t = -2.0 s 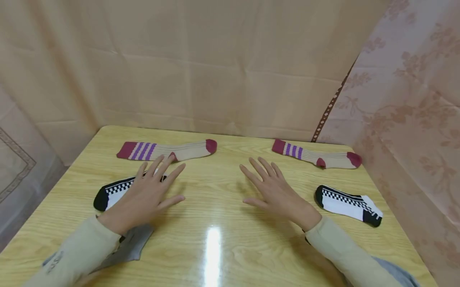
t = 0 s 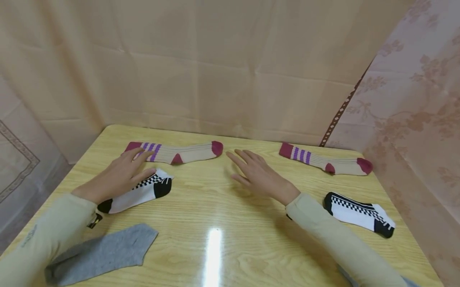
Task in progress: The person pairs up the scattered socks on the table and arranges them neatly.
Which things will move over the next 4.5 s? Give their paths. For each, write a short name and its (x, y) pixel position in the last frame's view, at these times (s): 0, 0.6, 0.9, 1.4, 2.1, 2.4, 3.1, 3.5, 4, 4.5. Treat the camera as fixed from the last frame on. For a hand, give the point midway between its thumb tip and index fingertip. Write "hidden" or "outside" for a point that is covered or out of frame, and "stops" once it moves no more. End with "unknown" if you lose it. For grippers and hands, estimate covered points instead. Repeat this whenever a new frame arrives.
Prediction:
beige sock with purple stripes: (175, 153) (175, 153) (175, 153) (175, 153) (175, 153) (175, 153) (176, 153) (177, 153) (180, 151) (189, 149)
left hand: (154, 160) (158, 152) (157, 150) (151, 149) (148, 149) (147, 152) (142, 144) (141, 147) (141, 141) (146, 139)
right hand: (231, 165) (226, 161) (224, 158) (219, 154) (213, 151) (212, 150) (216, 150) (216, 149) (221, 147) (233, 143)

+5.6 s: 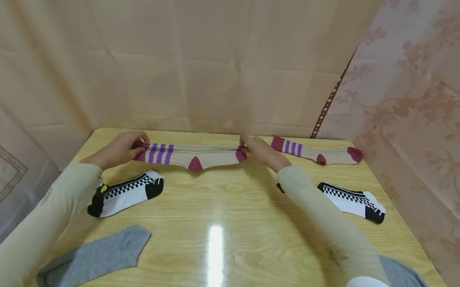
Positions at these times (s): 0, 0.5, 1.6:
beige sock with purple stripes: (193, 156) (200, 162) (211, 180)
left hand: (148, 148) (154, 153) (164, 170)
right hand: (241, 148) (248, 155) (264, 174)

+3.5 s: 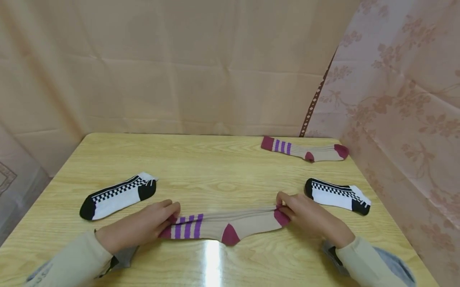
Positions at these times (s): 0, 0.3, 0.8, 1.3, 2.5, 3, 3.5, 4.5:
beige sock with purple stripes: (226, 226) (228, 227) (232, 230) (234, 234) stops
left hand: (177, 219) (182, 224) (185, 231) (185, 224) (219, 183) (231, 168) (242, 159) (259, 146)
right hand: (280, 208) (281, 212) (285, 216) (289, 219) (315, 201) (328, 186) (337, 173) (337, 151)

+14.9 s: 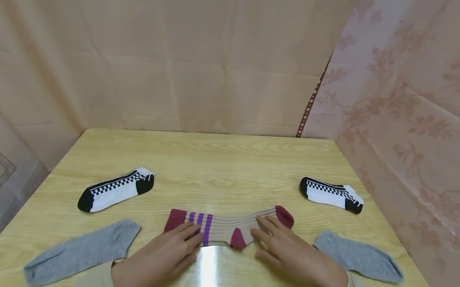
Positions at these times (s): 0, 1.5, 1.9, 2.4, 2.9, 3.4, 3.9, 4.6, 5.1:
beige sock with purple stripes: (231, 229) (232, 219) (232, 214) (233, 208) (235, 198) (236, 188) (236, 184) (236, 176) (236, 170)
left hand: (203, 249) (203, 236) (203, 229) (204, 221) (207, 210) (208, 199) (210, 195) (210, 186) (213, 177)
right hand: (253, 240) (252, 230) (252, 223) (251, 218) (253, 207) (253, 196) (253, 191) (251, 184) (250, 178)

